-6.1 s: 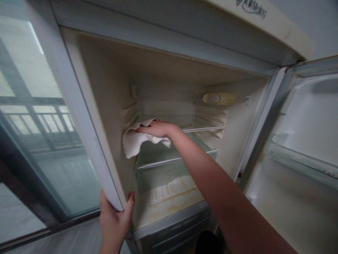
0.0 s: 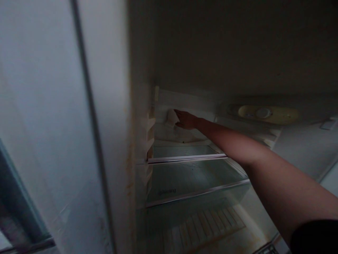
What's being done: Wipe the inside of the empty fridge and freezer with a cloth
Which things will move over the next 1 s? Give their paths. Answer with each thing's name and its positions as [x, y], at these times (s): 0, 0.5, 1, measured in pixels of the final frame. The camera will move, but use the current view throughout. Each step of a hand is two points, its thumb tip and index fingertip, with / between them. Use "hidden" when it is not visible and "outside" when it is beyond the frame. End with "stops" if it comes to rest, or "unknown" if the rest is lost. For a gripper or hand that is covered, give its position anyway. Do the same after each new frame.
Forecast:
white cleaning cloth: [172, 118] [162, 117] [172, 141]
right hand: [175, 125]/[173, 115] [166, 122]/[161, 119] [156, 128]/[149, 126]

